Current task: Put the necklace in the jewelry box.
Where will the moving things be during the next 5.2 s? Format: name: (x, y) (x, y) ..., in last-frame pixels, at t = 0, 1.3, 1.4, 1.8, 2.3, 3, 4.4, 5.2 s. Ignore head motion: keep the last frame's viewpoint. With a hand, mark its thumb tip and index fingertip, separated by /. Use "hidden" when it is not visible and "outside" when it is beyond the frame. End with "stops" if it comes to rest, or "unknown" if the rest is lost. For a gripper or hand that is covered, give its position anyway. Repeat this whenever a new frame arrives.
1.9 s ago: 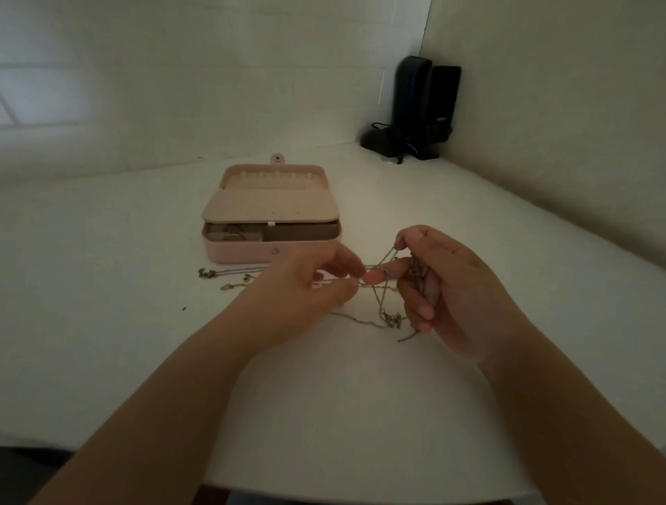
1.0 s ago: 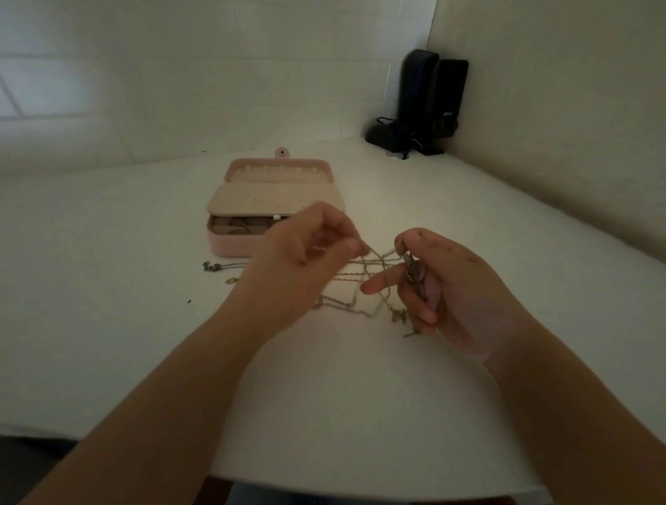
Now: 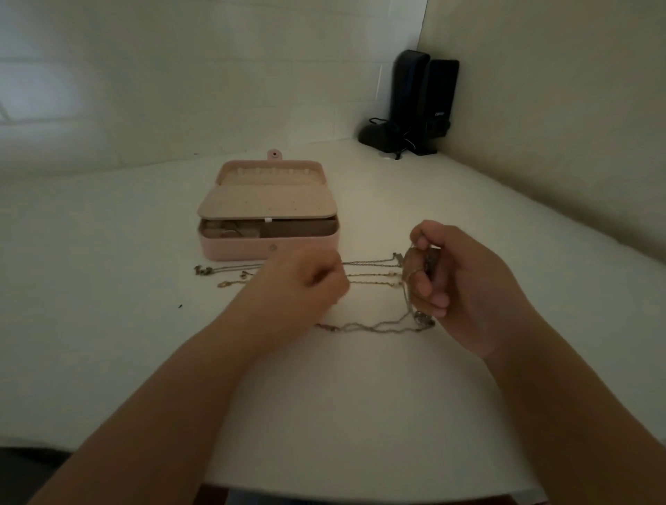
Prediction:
tangled silver pendant necklaces: (421, 297) (417, 290) (415, 290) (411, 291) (394, 280) (353, 293) (360, 289) (347, 281)
plain silver chain necklace: (369, 327) (347, 302) (356, 306) hidden hidden hidden hidden hidden
left hand: (342, 277)/(341, 300) (302, 221)/(299, 243) (341, 245)/(340, 264) (373, 281)/(380, 297) (358, 271)/(367, 291) (362, 259)/(359, 290) (363, 271)/(400, 254) (357, 241)/(364, 247)
right hand: (418, 228)/(422, 251) (424, 215)/(418, 237) (418, 216)/(412, 241) (411, 221)/(399, 248) (412, 217)/(401, 244) (369, 259)/(356, 291) (368, 266)/(367, 300) (383, 253)/(362, 284)

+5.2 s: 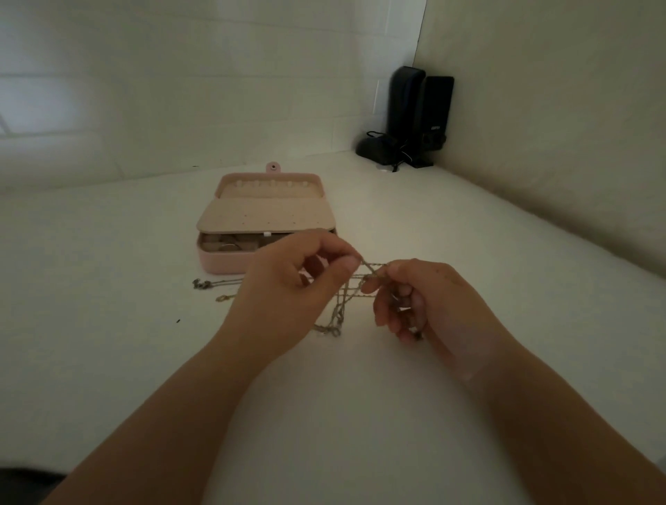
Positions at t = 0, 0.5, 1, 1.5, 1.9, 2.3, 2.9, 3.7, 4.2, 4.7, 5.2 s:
tangled silver pendant necklaces: (346, 297) (313, 295) (259, 270) (316, 363) (324, 372) (324, 372) (324, 372) (314, 373) (343, 358) (329, 358) (334, 368)
plain silver chain necklace: hidden hidden (367, 323) (404, 313) (381, 322) (380, 274) (319, 298) (320, 368) stops
left hand: (356, 256)/(363, 262) (293, 212)/(299, 223) (233, 187)/(237, 193) (380, 344)/(385, 357) (374, 302)/(384, 269) (345, 268)/(354, 283) (243, 292)/(245, 290) (311, 346)/(319, 337) (321, 325)/(326, 326) (293, 311)/(319, 318) (333, 346)/(327, 335)
right hand: (381, 268)/(361, 299) (385, 282)/(372, 310) (418, 255)/(423, 285) (432, 243)/(415, 274) (406, 248)/(386, 279) (454, 221)/(446, 252) (391, 287)/(387, 291) (317, 406)/(317, 359) (370, 330)/(367, 346) (427, 297)/(421, 323) (435, 329)/(395, 291)

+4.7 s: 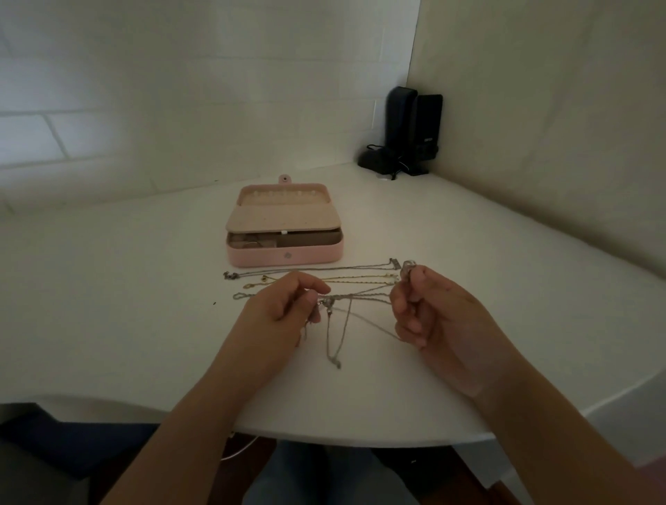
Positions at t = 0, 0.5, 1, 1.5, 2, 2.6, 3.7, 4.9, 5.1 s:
tangled silver pendant necklaces: (338, 310) (341, 310) (351, 310) (336, 306) (328, 309) (350, 302) stops
left hand: (309, 290)/(329, 293) (341, 313)/(336, 304) (331, 305)/(325, 309) (308, 285)/(326, 294) (314, 287)/(319, 317) (322, 289)/(337, 293) (340, 285)/(353, 285) (334, 282)/(341, 284) (334, 281)/(340, 283)
right hand: (413, 271)/(409, 291) (414, 286)/(387, 266) (420, 275)/(421, 266) (403, 302)/(391, 287) (361, 312)/(354, 314) (382, 282)/(380, 298) (380, 301)/(381, 313) (445, 257)/(385, 276) (461, 261)/(383, 275)

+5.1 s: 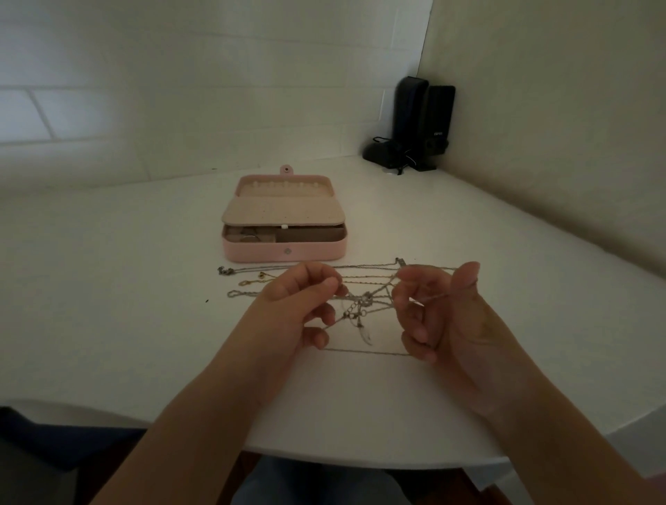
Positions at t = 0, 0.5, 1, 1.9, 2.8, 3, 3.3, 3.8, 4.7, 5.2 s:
tangled silver pendant necklaces: (361, 306) (367, 310) (358, 329) (371, 310) (361, 320) (376, 330) (387, 325) (403, 306) (374, 326) (375, 311)
left hand: (337, 283)/(344, 286) (394, 346)/(384, 296) (350, 283)/(382, 321) (361, 316)/(372, 281) (359, 303)/(365, 267) (346, 288)/(361, 266) (334, 277)/(359, 283) (319, 302)/(336, 270) (362, 289)/(385, 286) (338, 295)/(337, 312)
right hand: (489, 269)/(394, 280) (468, 282)/(377, 269) (419, 269)/(370, 278) (392, 293)/(384, 303) (368, 311)/(359, 309) (392, 289)/(375, 307) (428, 265)/(398, 283) (470, 255)/(444, 252) (446, 263)/(358, 290) (450, 260)/(367, 257)

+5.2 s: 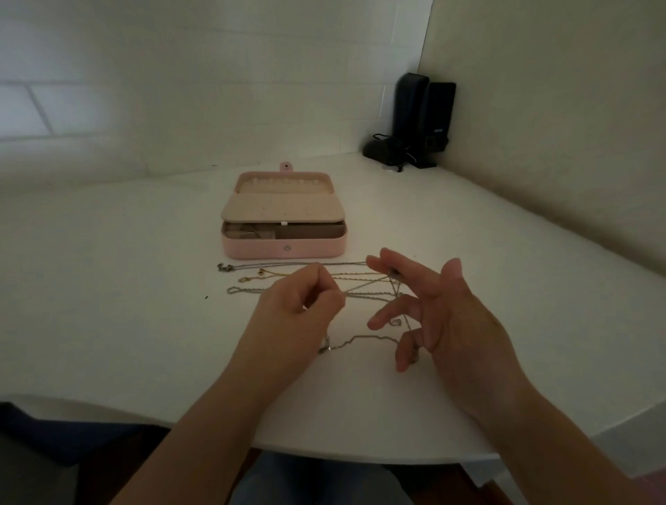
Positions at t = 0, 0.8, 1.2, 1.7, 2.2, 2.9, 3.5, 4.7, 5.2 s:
tangled silver pendant necklaces: (375, 307) (353, 309) (369, 293) (370, 294) (378, 301) (377, 306) (373, 313) (374, 310) (382, 310)
left hand: (337, 292)/(336, 308) (342, 286)/(362, 305) (364, 299)/(368, 315) (359, 291)/(366, 298) (371, 299)/(374, 306) (373, 304)/(372, 317) (364, 302)/(367, 314) (372, 305)/(374, 307) (379, 314)/(389, 318)
right hand: (450, 256)/(367, 254) (421, 285)/(358, 254) (396, 289)/(387, 251) (383, 307)/(383, 264) (387, 297)/(376, 307) (385, 301)/(381, 311) (382, 305)/(370, 318) (380, 305)/(369, 301) (391, 293)/(381, 315)

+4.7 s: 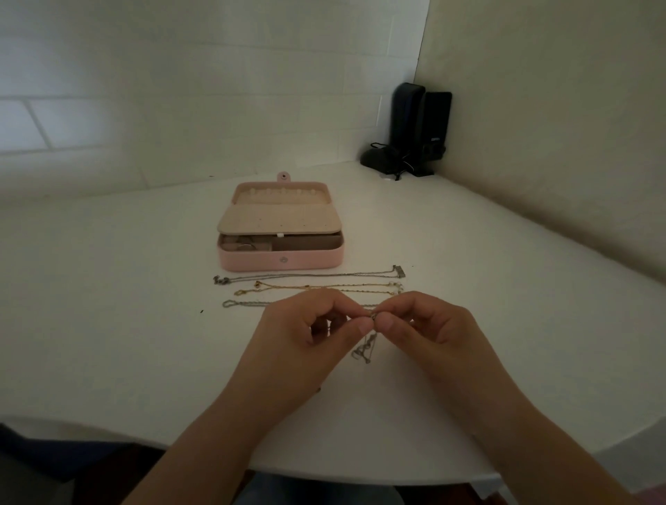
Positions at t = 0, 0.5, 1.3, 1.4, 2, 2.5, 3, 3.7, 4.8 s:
tangled silver pendant necklaces: (370, 325) (378, 325) (373, 328) (374, 328) (369, 329) (370, 308) (359, 319) (350, 329) (351, 319)
left hand: (368, 320)/(370, 322) (375, 330)/(386, 333) (355, 318)/(373, 322) (355, 321)/(374, 329) (376, 327)/(371, 326) (355, 297)/(370, 308) (353, 308)/(365, 316) (344, 307)/(353, 323) (344, 295)/(353, 318)
right hand: (377, 320)/(365, 316) (387, 308)/(378, 330) (383, 327)/(376, 341) (385, 324)/(377, 338) (374, 319)/(369, 339) (373, 288)/(368, 311) (362, 296)/(357, 320) (385, 282)/(378, 282) (372, 301)/(369, 315)

